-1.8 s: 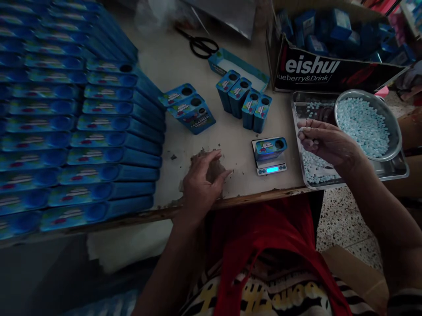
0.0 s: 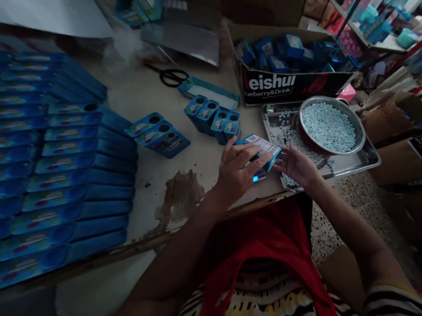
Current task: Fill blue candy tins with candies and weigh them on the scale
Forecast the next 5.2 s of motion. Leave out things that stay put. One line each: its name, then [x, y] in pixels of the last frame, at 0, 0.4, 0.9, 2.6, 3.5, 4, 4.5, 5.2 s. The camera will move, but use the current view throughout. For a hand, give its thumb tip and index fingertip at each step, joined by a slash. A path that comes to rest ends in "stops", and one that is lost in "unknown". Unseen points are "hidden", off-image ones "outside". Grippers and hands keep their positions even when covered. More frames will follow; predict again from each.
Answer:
blue candy tin: [259, 152] [267, 158] [261, 158] [71, 47] [68, 95] stops
blue candy tin: [166, 140] [166, 140] [166, 140] [166, 140] [167, 137] [234, 158] [238, 159] [238, 159]
left hand: [257, 159]/[265, 153] [257, 161]/[263, 154] [255, 162]/[258, 153] [63, 42]/[24, 12] [170, 145]/[167, 130] [233, 161]/[232, 159] [228, 168]/[222, 159] [212, 173]/[198, 152]
right hand: [286, 141]/[278, 147] [277, 156]/[276, 152] [270, 156]/[269, 151] [292, 159]/[293, 153] [271, 152]/[269, 152] [304, 157]/[303, 151] [323, 137]/[325, 128] unknown

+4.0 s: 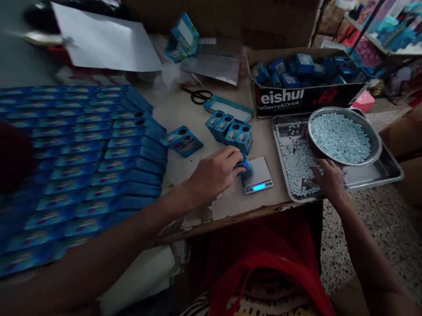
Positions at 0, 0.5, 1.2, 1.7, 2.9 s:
left hand: [241, 169]/[240, 166] [235, 174]/[230, 166] [222, 179]/[212, 159] [245, 177]/[228, 159] [231, 172]/[224, 161]
right hand: [313, 166]/[312, 160] [332, 147]/[334, 138] unknown

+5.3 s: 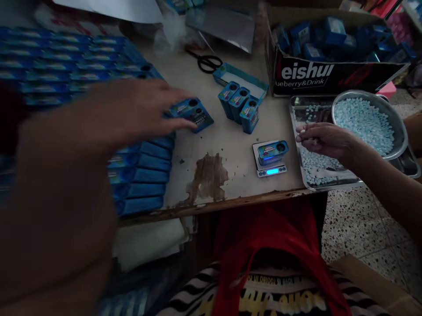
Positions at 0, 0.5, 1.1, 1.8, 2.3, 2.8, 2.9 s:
left hand: [207, 128]/[193, 97] [264, 159]/[256, 135] [255, 161]/[252, 135] [256, 162]/[253, 137] [248, 164]/[242, 151] [248, 165]/[242, 151] [247, 167]/[243, 152]
right hand: [296, 137]/[299, 132] [281, 144]/[280, 144] [283, 151]/[277, 147] [276, 147]/[276, 143] [315, 144]/[319, 141] [288, 148]/[291, 144] [282, 148]/[283, 144]

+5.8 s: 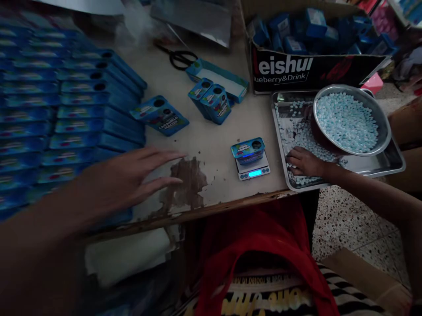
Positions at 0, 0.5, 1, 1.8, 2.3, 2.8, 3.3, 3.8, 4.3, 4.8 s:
blue candy tin: [249, 151] [249, 151] [249, 151] [305, 137] [296, 139] [291, 135] [248, 150] stops
right hand: [290, 168]/[288, 166] [310, 141]/[311, 142] [295, 143]/[303, 145] [311, 134]/[306, 136] [305, 139]/[302, 137] [303, 142]/[302, 138] [297, 146]/[296, 144] [299, 151]/[301, 152] [282, 139]/[281, 132] [248, 141]/[254, 142]

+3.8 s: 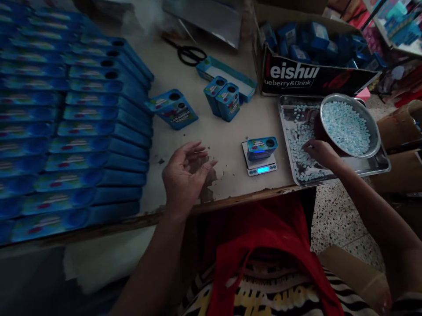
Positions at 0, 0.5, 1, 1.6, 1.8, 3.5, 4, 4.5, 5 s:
blue candy tin: [262, 147] [262, 147] [262, 147] [262, 147] [262, 147] [121, 35] [114, 35] [106, 34] [106, 34]
blue candy tin: [228, 102] [228, 102] [228, 102] [228, 102] [228, 102] [256, 125] [260, 147] stops
left hand: [218, 160]/[203, 143] [216, 165]/[201, 145] [218, 168]/[204, 150] [216, 167]/[203, 147] [219, 165]/[206, 146] [124, 28]/[116, 17] unknown
right hand: [302, 151]/[305, 151] [292, 138]/[292, 132] [264, 139]/[269, 139] [280, 129]/[290, 131] [299, 144]/[297, 137] [266, 126]/[264, 128] [267, 151]/[264, 152] [299, 149]/[302, 139] [277, 131]/[282, 127]

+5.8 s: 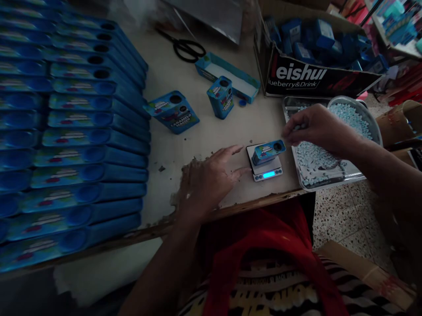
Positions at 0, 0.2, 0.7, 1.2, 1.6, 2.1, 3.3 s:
blue candy tin: [268, 153] [268, 153] [266, 152] [298, 136] [288, 142] [267, 150] [268, 151]
left hand: [246, 166]/[245, 147] [255, 166]/[248, 142] [267, 163]/[256, 147] [294, 145]/[304, 145] [282, 143]/[283, 134] [271, 159]/[258, 142] [265, 162]/[250, 141]
right hand: [282, 140]/[285, 136] [286, 138]/[288, 133] [293, 141]/[292, 136] [314, 133]/[303, 138] [305, 140]/[302, 141] [304, 144]/[300, 143] [302, 148]/[297, 150]

